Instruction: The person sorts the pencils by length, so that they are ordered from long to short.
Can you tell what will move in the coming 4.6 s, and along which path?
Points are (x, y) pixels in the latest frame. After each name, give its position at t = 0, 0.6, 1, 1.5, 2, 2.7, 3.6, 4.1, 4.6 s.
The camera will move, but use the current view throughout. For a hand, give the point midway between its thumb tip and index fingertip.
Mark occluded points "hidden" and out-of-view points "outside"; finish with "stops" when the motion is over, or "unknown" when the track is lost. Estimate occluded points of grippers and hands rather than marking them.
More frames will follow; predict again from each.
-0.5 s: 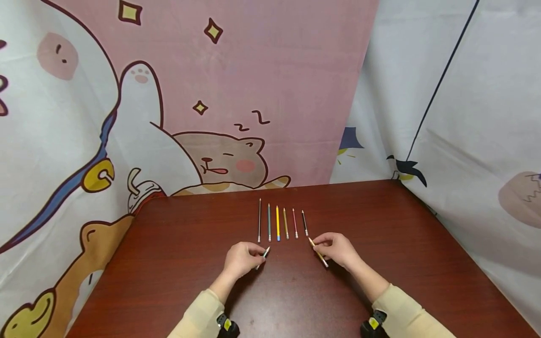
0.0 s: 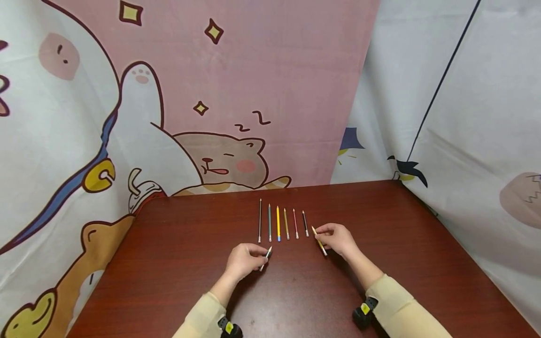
short yellow pencil: (320, 241) (316, 227) (314, 224) stops
short green pencil: (266, 259) (268, 257) (269, 258) (274, 254) (280, 250) (286, 249) (300, 241) (308, 232) (315, 223)
left hand: (273, 258) (275, 257) (275, 258) (280, 253) (287, 249) (293, 248) (307, 240) (315, 231) (321, 224)
right hand: (322, 236) (321, 222) (319, 219) (318, 220) (318, 220) (319, 220) (324, 220) (340, 220) (349, 223)

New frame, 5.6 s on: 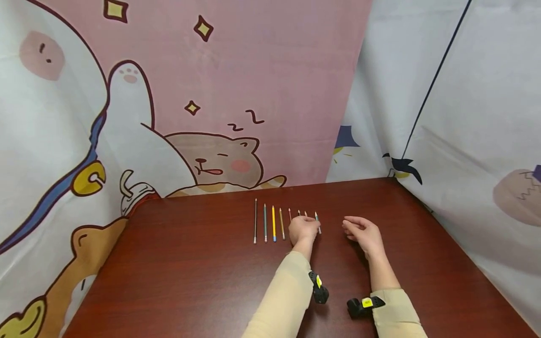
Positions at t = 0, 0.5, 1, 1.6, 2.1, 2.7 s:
short green pencil: (318, 223) (319, 224) (333, 223) stops
left hand: (324, 223) (323, 223) (319, 220) (300, 223) (284, 234) (272, 245)

